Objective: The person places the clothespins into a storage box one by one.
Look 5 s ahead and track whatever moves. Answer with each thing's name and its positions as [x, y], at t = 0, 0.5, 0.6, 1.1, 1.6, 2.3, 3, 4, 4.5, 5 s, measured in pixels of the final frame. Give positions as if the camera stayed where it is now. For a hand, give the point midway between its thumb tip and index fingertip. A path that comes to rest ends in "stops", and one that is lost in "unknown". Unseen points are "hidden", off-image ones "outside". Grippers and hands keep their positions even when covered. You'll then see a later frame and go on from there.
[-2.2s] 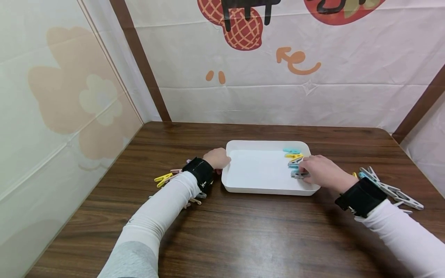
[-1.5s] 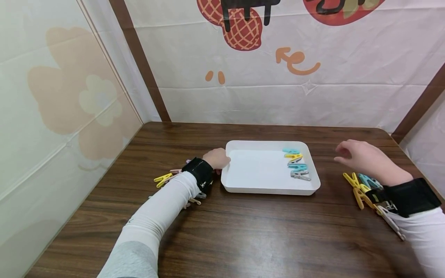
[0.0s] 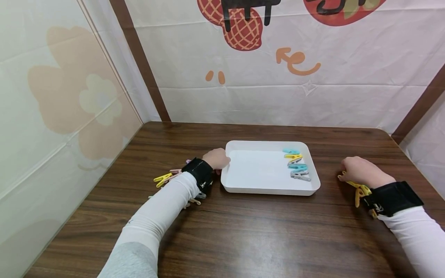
yellow clothespin: [348, 181] [342, 168] [342, 166] [323, 162] [301, 172] [298, 182] stops
right hand: [331, 177] [330, 170] [329, 168] [307, 164] [287, 176] [286, 186] [285, 183] [352, 170] unknown

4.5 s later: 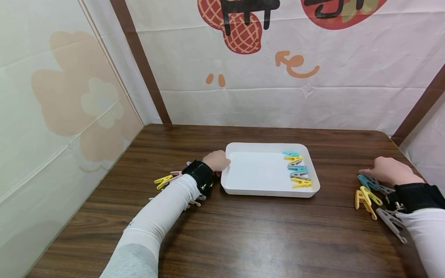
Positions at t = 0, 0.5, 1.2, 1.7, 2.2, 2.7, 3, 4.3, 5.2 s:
small gray clothespin: hidden [364, 174] [319, 163] [299, 177] [297, 184] [297, 186] stops

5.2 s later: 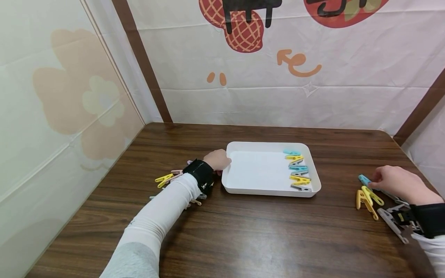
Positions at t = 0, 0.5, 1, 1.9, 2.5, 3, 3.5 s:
blue clothespin: hidden hidden hidden [332, 157] [284, 149] [276, 155] [279, 156]

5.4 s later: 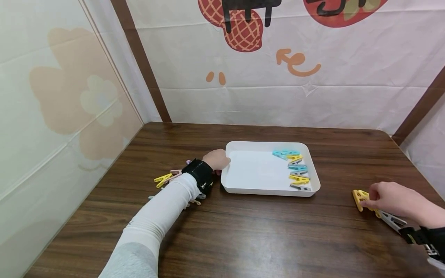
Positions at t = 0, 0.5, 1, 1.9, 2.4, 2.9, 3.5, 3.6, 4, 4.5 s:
orange clothespin: [359, 200] [358, 199] [356, 196] [316, 157] [287, 153] [275, 162] [275, 164] [275, 164] [277, 162] [278, 162]
right hand: [356, 203] [353, 206] [353, 204] [311, 165] [283, 159] [271, 166] [272, 166] [272, 166] [275, 165] [280, 157]

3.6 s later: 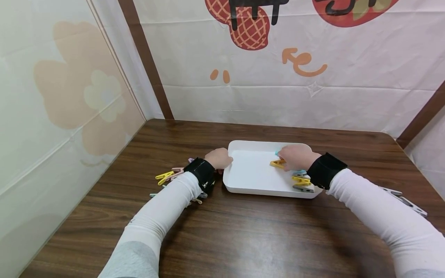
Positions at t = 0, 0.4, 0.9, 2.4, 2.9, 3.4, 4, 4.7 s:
gray clothespin: [393, 192] [393, 192] [393, 192] [393, 192] hidden hidden [310, 154] [283, 168]
right hand: [275, 166] [278, 166] [283, 158] unknown

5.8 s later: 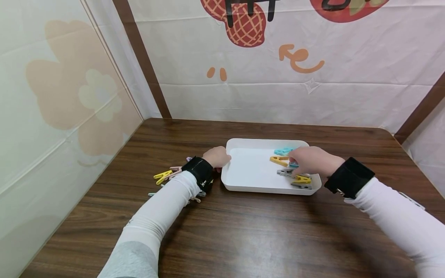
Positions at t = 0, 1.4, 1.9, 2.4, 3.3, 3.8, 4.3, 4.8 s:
light yellow clothespin: [370, 195] [370, 195] [367, 188] [364, 182] [303, 147] [272, 157] [266, 164] [269, 165]

